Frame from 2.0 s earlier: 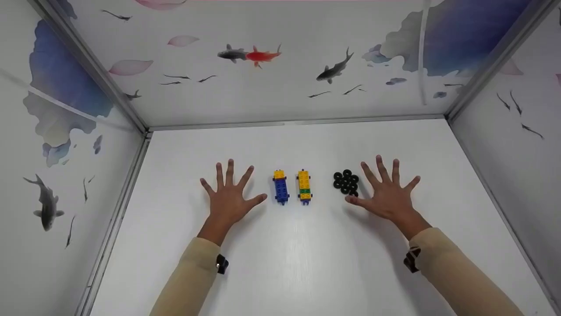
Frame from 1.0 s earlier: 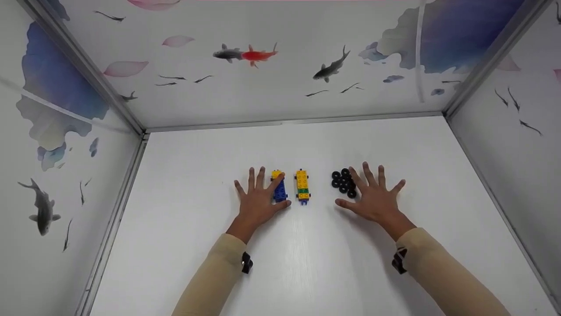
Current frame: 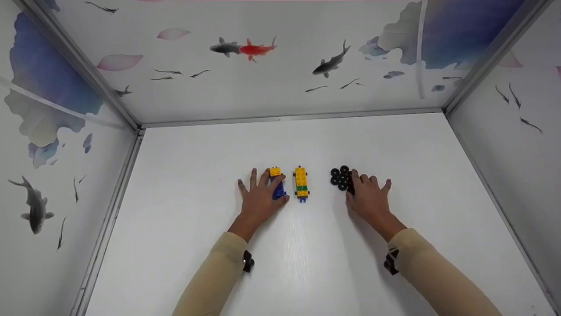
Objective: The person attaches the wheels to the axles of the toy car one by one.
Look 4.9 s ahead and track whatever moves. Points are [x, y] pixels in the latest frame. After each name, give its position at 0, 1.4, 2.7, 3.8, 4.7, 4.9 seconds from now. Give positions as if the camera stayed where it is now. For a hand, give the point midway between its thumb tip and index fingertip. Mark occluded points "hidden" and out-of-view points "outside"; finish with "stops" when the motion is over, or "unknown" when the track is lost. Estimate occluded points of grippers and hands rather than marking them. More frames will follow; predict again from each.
blue and yellow toy car: [277, 183] [276, 178] [282, 182] [291, 190] stops
black toy wheel: [351, 190] [356, 186] [329, 173] [301, 176] stops
left hand: [291, 187] [281, 172] [285, 177] [291, 185] stops
right hand: [354, 182] [359, 179] [329, 175] [303, 178] stops

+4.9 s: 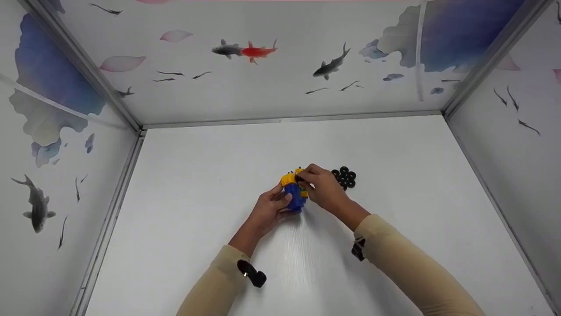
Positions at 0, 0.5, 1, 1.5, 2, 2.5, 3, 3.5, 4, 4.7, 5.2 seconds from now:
black toy wheel: [351, 183] [351, 183] [351, 183] [351, 183] [351, 183] [351, 183] [351, 183] [351, 183] [354, 185] [348, 180] [331, 186]
right hand: [302, 181] [302, 182] [302, 180] [304, 178] [316, 178] [340, 180] [353, 182] [353, 186] [356, 188] [350, 181] [332, 189]

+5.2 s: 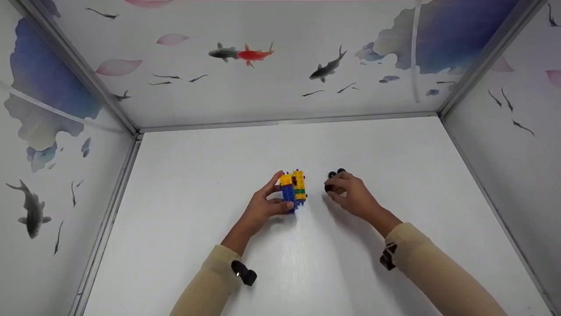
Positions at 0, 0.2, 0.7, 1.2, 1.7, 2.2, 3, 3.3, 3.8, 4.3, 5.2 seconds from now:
black toy wheel: [329, 188] [322, 190] [314, 194] [305, 199] [302, 199] [303, 198] [303, 196] [301, 197] [296, 196] [294, 196] hidden
right hand: [330, 191] [325, 194] [316, 197] [308, 202] [304, 203] [304, 202] [304, 199] [303, 199] [299, 197] [297, 196] [292, 173]

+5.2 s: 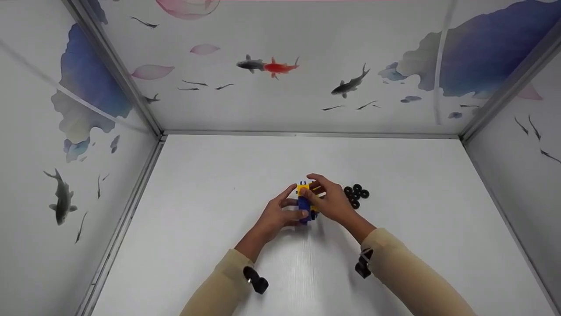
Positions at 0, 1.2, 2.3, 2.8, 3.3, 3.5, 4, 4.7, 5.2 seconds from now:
black toy wheel: hidden hidden [307, 216] [296, 220] [290, 219] [289, 218] [291, 215] hidden hidden
black toy wheel: hidden hidden [290, 204] hidden hidden hidden [292, 191] hidden hidden
left hand: [306, 198] [302, 196] [293, 183] [297, 183] [304, 187] [304, 187] [304, 189] [310, 195] [309, 199]
right hand: [307, 184] [312, 186] [315, 201] [313, 208] [308, 214] [307, 214] [308, 212] [314, 209] [315, 210]

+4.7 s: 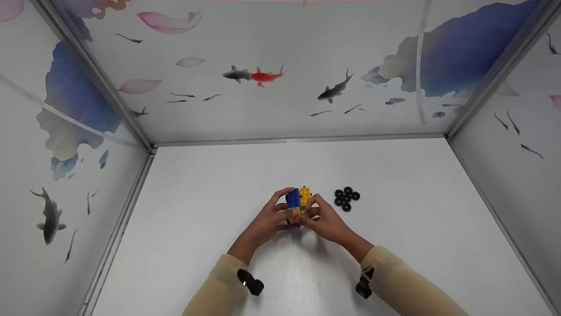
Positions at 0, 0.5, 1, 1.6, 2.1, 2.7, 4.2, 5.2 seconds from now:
black toy wheel: [346, 207] [346, 207] [346, 207] [346, 206] [347, 207] [344, 204] [304, 196] [303, 197]
right hand: [305, 214] [306, 214] [331, 205] [346, 208] [346, 209] [344, 206] [306, 197] [304, 199]

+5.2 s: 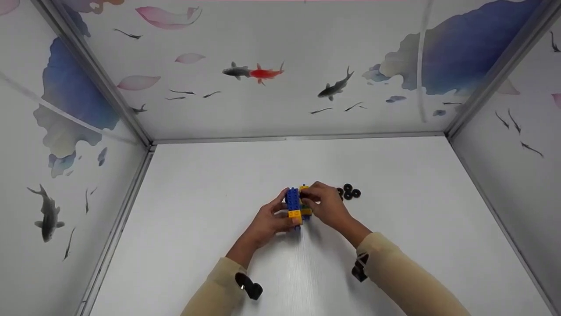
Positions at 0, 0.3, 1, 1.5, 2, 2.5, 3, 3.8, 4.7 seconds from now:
right hand: [304, 197] [306, 197] [307, 195] [306, 194] [309, 193] [325, 193] [346, 194] [359, 194] [362, 198]

